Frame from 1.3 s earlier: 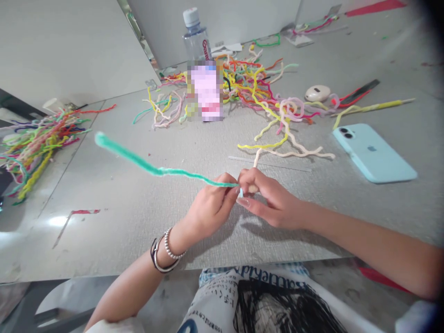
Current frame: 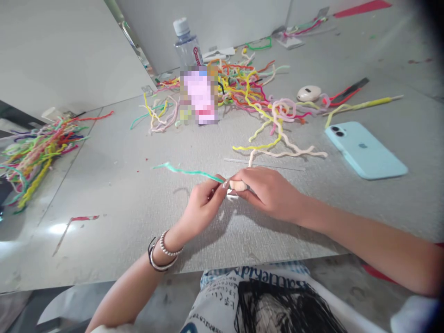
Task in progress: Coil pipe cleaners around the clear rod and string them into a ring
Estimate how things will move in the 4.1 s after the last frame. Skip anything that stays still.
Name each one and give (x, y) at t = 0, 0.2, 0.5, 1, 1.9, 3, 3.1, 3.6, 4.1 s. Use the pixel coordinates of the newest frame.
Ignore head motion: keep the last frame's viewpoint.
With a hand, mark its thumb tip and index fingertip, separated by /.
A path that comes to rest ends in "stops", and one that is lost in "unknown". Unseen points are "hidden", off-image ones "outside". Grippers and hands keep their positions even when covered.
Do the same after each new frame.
green pipe cleaner: (191, 173) (185, 176) (166, 193) (156, 162) (218, 163) (185, 172) (191, 171) (232, 225) (213, 234)
cream, white and blue pipe cleaner coils: (237, 188) (237, 189) (236, 194) (235, 189) (243, 209) (241, 166) (243, 166) (238, 187) (236, 188)
left hand: (228, 183)/(222, 200) (229, 185)/(223, 202) (229, 189)/(227, 204) (226, 184)/(219, 201) (232, 211)/(229, 206) (168, 159)/(154, 160) (152, 156)/(134, 158) (232, 187)/(229, 189) (228, 181)/(221, 205)
right hand: (232, 192)/(234, 191) (233, 190)/(239, 194) (232, 184)/(244, 203) (225, 198)/(229, 192) (232, 196)/(249, 224) (239, 170)/(239, 165) (245, 167)/(240, 164) (246, 183)/(235, 197) (235, 198)/(231, 188)

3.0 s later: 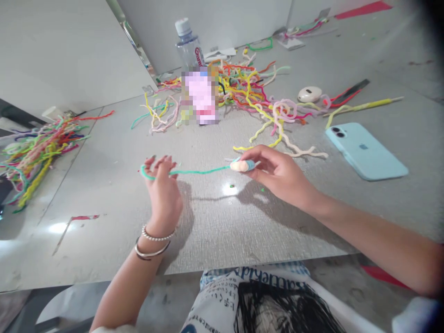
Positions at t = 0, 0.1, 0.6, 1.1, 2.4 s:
green pipe cleaner: (186, 172) (192, 171) (233, 225) (214, 234) (189, 254)
cream, white and blue pipe cleaner coils: (242, 166) (244, 166) (239, 187) (237, 188) (238, 197)
left hand: (170, 159)/(155, 160) (153, 156)/(135, 158) (233, 187)/(230, 189) (229, 181)/(222, 204) (240, 206)/(229, 219)
right hand: (241, 170)/(240, 165) (246, 167)/(242, 164) (247, 183)/(236, 197) (236, 198)/(232, 188) (232, 190)/(255, 199)

